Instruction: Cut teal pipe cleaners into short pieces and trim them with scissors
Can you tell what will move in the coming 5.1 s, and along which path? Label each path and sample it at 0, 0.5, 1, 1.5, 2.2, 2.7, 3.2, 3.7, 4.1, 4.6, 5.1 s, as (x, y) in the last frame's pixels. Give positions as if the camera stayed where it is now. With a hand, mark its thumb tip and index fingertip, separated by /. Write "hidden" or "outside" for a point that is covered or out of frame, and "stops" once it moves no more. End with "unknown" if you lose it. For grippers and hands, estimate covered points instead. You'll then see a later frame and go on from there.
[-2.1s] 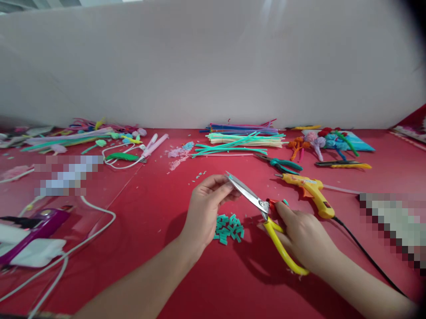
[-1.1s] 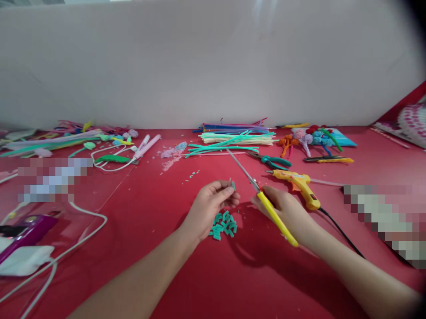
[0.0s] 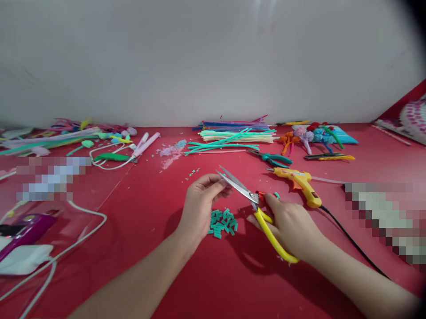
yellow and red handled scissors: (256, 201) (256, 204) (255, 203) (256, 203) (266, 190) (268, 191) (257, 201) (256, 202) (256, 202) (256, 202) (258, 193)
short teal pipe cleaner piece: (224, 177) (221, 175) (220, 173) (219, 173) (241, 189) (233, 182) (224, 175) (223, 175) (221, 173) (220, 173) (230, 183)
left hand: (226, 184)/(227, 183) (222, 182)/(223, 180) (222, 182)/(224, 180) (221, 181)/(224, 181) (240, 193)/(245, 197) (256, 212)/(257, 214) (227, 182)/(228, 182) (225, 183)/(227, 183) (224, 182)/(226, 183) (224, 182)/(227, 182) (232, 189)/(232, 190)
right hand: (256, 217)/(268, 214) (257, 217)/(269, 214) (257, 217)/(269, 214) (256, 217)/(268, 215) (258, 201)/(261, 205) (257, 205)/(261, 210) (258, 217)/(269, 213) (259, 215)/(268, 213) (260, 214)/(268, 212) (260, 215)/(269, 213) (257, 204)/(266, 206)

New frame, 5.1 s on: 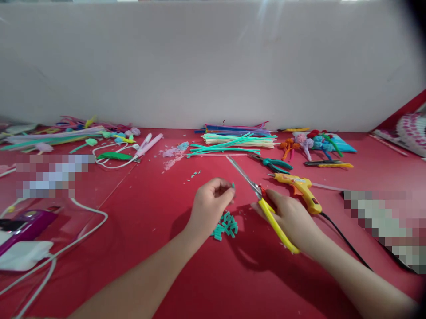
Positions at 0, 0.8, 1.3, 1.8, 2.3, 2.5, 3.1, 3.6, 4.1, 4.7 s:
yellow and red handled scissors: (260, 196) (268, 193) (273, 191) (276, 192) (286, 178) (287, 178) (277, 185) (273, 188) (262, 205) (262, 208)
short teal pipe cleaner piece: (233, 185) (246, 199) (256, 208) (238, 190) (259, 202) hidden hidden hidden hidden hidden
left hand: (235, 191)/(234, 192) (253, 216)/(253, 219) (257, 212)/(256, 213) (239, 194)/(238, 196) (258, 204)/(257, 208) (260, 193)/(261, 194) (227, 210)/(229, 214) (229, 212)/(231, 216) (250, 219)/(250, 221) (254, 213)/(254, 216)
right hand: (258, 207)/(267, 209) (262, 209)/(266, 215) (263, 204)/(264, 211) (268, 200)/(280, 206) (282, 187)/(293, 195) (281, 186)/(292, 194) (272, 193)/(286, 201) (270, 198)/(285, 204) (260, 218)/(266, 223) (259, 219)/(271, 221)

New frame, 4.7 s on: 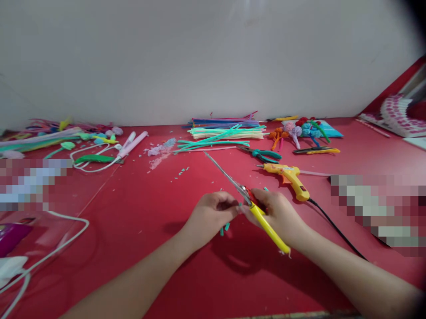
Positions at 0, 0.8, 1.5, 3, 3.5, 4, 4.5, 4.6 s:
yellow and red handled scissors: (249, 201) (245, 200) (245, 201) (253, 189) (247, 198) stops
short teal pipe cleaner piece: (240, 206) (207, 175) (206, 175) hidden (213, 179) (209, 176) stops
left hand: (240, 207)/(241, 210) (208, 183)/(210, 182) (208, 182)/(210, 180) (241, 212)/(242, 214) (215, 186)/(218, 186) (210, 184)/(213, 185) stops

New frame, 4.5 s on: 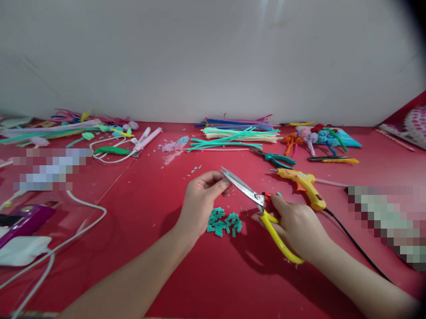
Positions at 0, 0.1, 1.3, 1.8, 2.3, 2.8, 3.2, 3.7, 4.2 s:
yellow and red handled scissors: (260, 203) (260, 203) (271, 195) (261, 201) (260, 204) (259, 203) (260, 203) (265, 191) (277, 189)
short teal pipe cleaner piece: (227, 175) (226, 175) (258, 210) (229, 176) (227, 176) (226, 174) (226, 172) (236, 181) (259, 208)
left hand: (229, 182)/(232, 184) (228, 182)/(232, 183) (257, 214)/(259, 217) (230, 185)/(232, 184) (228, 183)/(230, 183) (227, 181)/(230, 182) (228, 181)/(230, 181) (235, 186)/(239, 187) (259, 206)/(261, 214)
right hand: (261, 217)/(276, 216) (263, 216)/(277, 216) (264, 208)/(265, 211) (260, 217)/(274, 214) (259, 218)/(273, 216) (261, 216)/(273, 214) (262, 214)/(274, 214) (262, 201)/(272, 205) (268, 207)/(272, 215)

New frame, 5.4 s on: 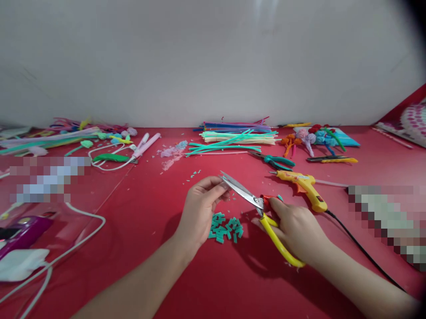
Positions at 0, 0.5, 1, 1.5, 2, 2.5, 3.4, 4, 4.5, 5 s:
yellow and red handled scissors: (260, 206) (260, 205) (264, 200) (272, 197) (287, 183) (276, 184) (276, 188) (275, 188) (274, 188) (276, 190)
short teal pipe cleaner piece: (224, 180) (223, 180) (226, 181) (242, 197) hidden hidden hidden hidden hidden hidden
left hand: (227, 186)/(228, 186) (226, 186)/(228, 186) (228, 188)/(230, 191) (241, 202)/(243, 204) (248, 207)/(249, 211) (228, 201)/(233, 204) (259, 220)/(258, 179) (224, 181)/(227, 162) (206, 222)/(204, 222) (234, 202)/(233, 202)
right hand: (261, 220)/(275, 219) (262, 220)/(276, 218) (264, 214)/(279, 217) (266, 210)/(271, 214) (284, 197)/(285, 202) (284, 195)/(289, 196) (283, 199)/(287, 200) (283, 200)/(288, 201) (282, 201)/(285, 200) (276, 201)/(280, 207)

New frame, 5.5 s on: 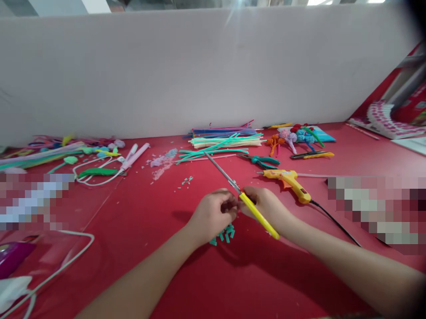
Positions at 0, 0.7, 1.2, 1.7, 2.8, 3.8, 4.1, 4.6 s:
yellow and red handled scissors: (240, 192) (243, 184) (235, 192) (248, 193) (252, 204) (251, 204) (252, 204) (253, 193)
short teal pipe cleaner piece: (238, 203) hidden hidden hidden (216, 182) stops
left hand: (234, 207)/(236, 209) (242, 203)/(242, 203) (238, 210)/(240, 207) (242, 209)/(242, 210) (217, 189)/(219, 188) stops
right hand: (242, 205)/(248, 208) (248, 201)/(248, 205) (239, 204)/(247, 207) (247, 206)/(251, 210) (252, 217)/(265, 214) (252, 217)/(263, 210) (253, 218)/(264, 211) (256, 206)/(269, 207)

